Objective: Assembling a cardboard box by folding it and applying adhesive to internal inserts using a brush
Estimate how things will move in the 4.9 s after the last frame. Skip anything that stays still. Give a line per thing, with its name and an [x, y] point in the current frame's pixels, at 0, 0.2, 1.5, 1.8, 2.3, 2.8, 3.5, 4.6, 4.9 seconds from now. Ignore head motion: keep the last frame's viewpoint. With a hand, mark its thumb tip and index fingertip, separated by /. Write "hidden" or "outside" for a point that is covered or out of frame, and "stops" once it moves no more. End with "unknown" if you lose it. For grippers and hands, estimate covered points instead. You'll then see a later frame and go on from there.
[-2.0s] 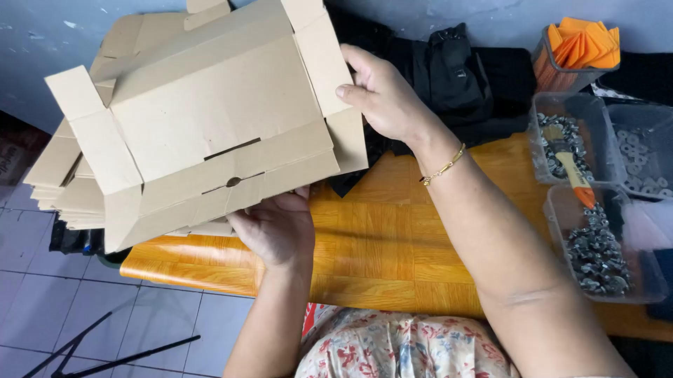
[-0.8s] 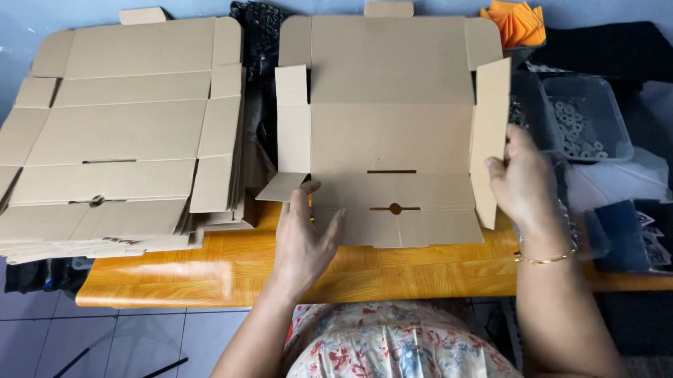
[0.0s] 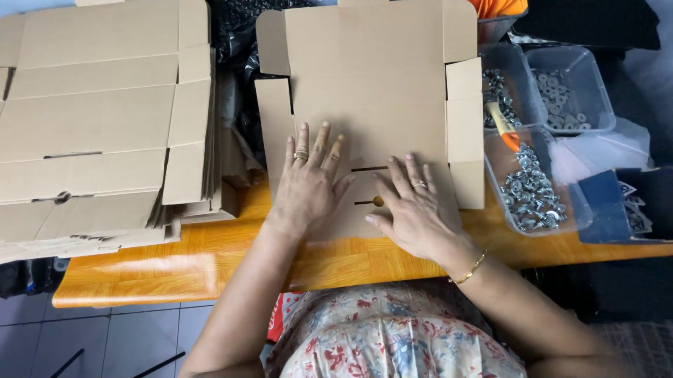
orange-handled brush: [501, 123] [501, 123] [417, 151] [404, 156] [334, 164] [352, 155] [377, 208] [390, 149] [325, 167]
left hand: [355, 180]/[341, 139] [355, 181]/[344, 141] [356, 186]/[340, 148] [352, 188]/[339, 147] [350, 191]/[321, 126] [352, 192]/[306, 119] [351, 173]/[333, 138] [275, 132]/[304, 111] [248, 126]/[298, 109]
right hand: [363, 215]/[374, 179] [366, 206]/[376, 170] [427, 148]/[428, 137] [413, 150]/[415, 143] [337, 164]/[332, 160] [347, 158]/[344, 147] [389, 210]/[382, 205] [381, 156]/[389, 148] [328, 176]/[325, 164]

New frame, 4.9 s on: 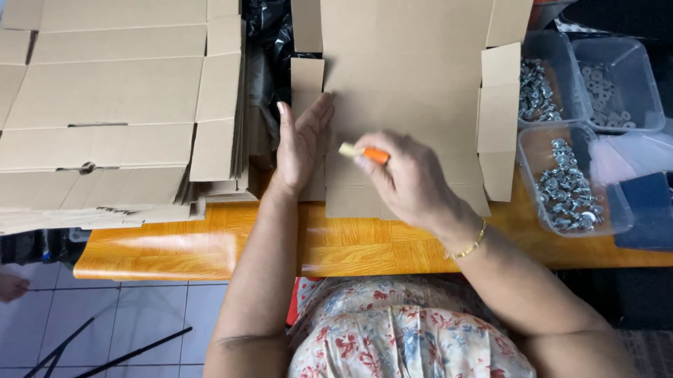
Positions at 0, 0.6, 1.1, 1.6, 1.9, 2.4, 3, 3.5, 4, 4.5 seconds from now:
orange-handled brush: [356, 152] [338, 186] [389, 132] [525, 163] [438, 201] [378, 242] [477, 111] [511, 149] [472, 75] [417, 73]
left hand: [279, 105]/[328, 90] [278, 103]/[330, 96] [345, 126]/[349, 108] [385, 201]/[363, 123] [380, 208]/[361, 122] [381, 179]/[361, 125] [383, 193]/[361, 125] stops
right hand: [363, 162]/[360, 149] [338, 176]/[332, 175] [384, 136]/[385, 123] [527, 139]/[542, 151] [449, 196]/[444, 198] [386, 243]/[380, 237] [477, 128]/[473, 111] [520, 156]/[514, 140] [460, 87]/[468, 68] [428, 94]/[418, 69]

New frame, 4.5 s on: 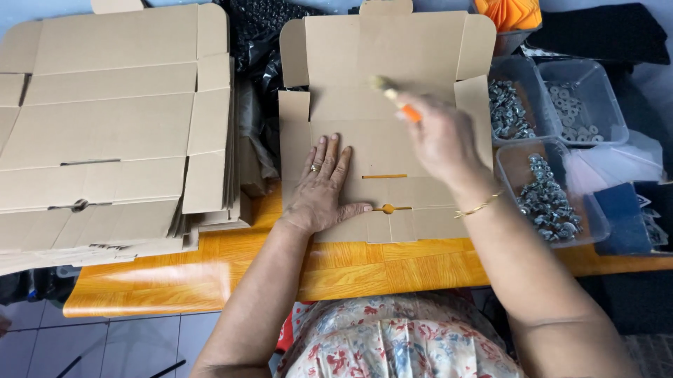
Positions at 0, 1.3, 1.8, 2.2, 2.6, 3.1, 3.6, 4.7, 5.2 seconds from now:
orange-handled brush: [397, 101] [372, 75] [409, 176] [364, 230] [353, 228] [350, 177] [323, 196] [461, 158] [461, 191]
left hand: [371, 213]/[348, 149] [371, 212]/[347, 149] [373, 213]/[337, 138] [354, 176]/[337, 138] [314, 151]/[328, 129] [275, 136]/[314, 122] [278, 133]/[312, 122] [391, 227]/[378, 184] [392, 223]/[378, 183]
right hand: [409, 119]/[398, 97] [380, 96]/[372, 74] [415, 182]/[408, 168] [367, 236]/[358, 225] [361, 236]/[349, 224] [358, 184]/[348, 173] [322, 200]/[314, 191] [458, 165]/[455, 154] [465, 181]/[460, 182]

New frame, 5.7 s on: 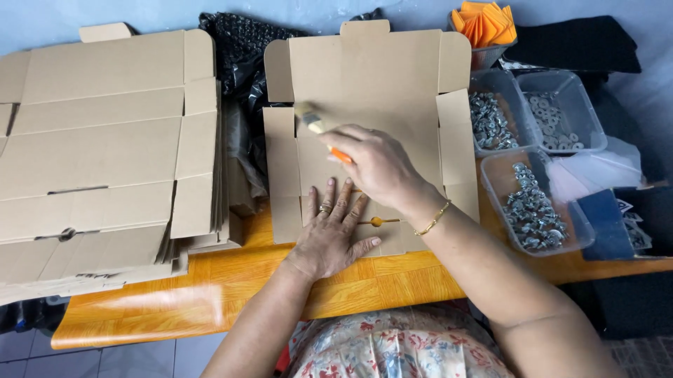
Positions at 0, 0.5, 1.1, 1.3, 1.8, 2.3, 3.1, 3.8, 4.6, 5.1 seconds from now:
orange-handled brush: [323, 132] [398, 120] [419, 106] [359, 130] [339, 112] [444, 145] [369, 175] [323, 207] [488, 187] [434, 134]
left hand: [382, 242]/[365, 198] [386, 246]/[366, 197] [381, 241]/[367, 196] [382, 238]/[367, 195] [382, 238]/[367, 195] [372, 237]/[342, 187] [304, 204]/[281, 167] [284, 193]/[282, 166] [307, 192]/[293, 161] [334, 197]/[310, 160]
right hand: [332, 157]/[324, 140] [398, 126]/[402, 115] [413, 111]/[416, 99] [361, 155]/[354, 136] [349, 131]/[341, 110] [434, 148]/[439, 144] [373, 189]/[367, 175] [325, 208]/[314, 201] [492, 184]/[494, 184] [433, 158]/[433, 140]

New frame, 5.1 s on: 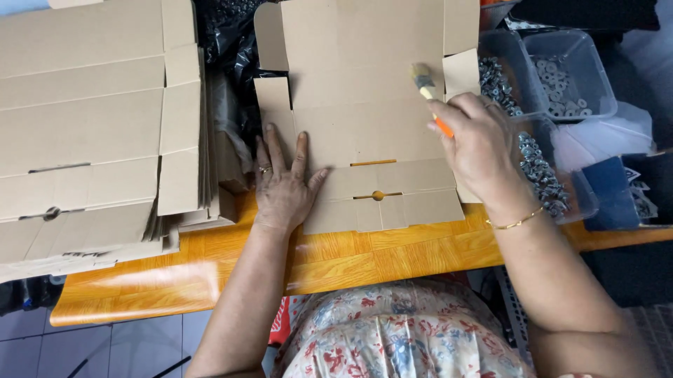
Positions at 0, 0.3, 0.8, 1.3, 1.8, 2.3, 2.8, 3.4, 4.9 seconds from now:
orange-handled brush: [431, 100] [467, 205] [375, 239] [395, 178] [362, 177] [316, 121] [327, 61] [325, 158] [396, 210]
left hand: [328, 171]/[303, 133] [332, 172]/[304, 135] [330, 172]/[302, 133] [327, 170]/[304, 133] [326, 171]/[302, 134] [328, 170]/[302, 134] [327, 170]/[301, 134] [329, 175]/[294, 139] [356, 177]/[340, 159]
right hand: [431, 126]/[431, 107] [465, 204]/[451, 199] [388, 247]/[378, 239] [396, 195]/[392, 183] [368, 184]/[356, 171] [315, 126]/[302, 116] [329, 79]/[322, 61] [327, 168]/[319, 158] [394, 225]/[387, 216]

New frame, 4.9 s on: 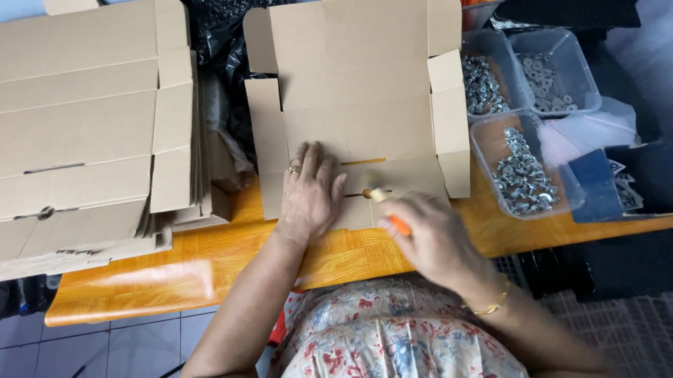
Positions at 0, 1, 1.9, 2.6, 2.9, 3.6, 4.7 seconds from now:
orange-handled brush: [386, 206] [453, 194] [469, 207] [466, 210] hidden hidden hidden
left hand: [348, 176]/[332, 159] [337, 220]/[355, 193] [323, 215]/[336, 206] [310, 229]/[321, 210] [311, 224]/[320, 202] [268, 207]/[261, 182] [302, 175]/[306, 177]
right hand: [384, 221]/[377, 212] [460, 213]/[454, 202] [467, 214]/[471, 195] [466, 200]/[480, 176] [414, 213]/[407, 200] [433, 197]/[420, 192] [429, 202]/[414, 199]

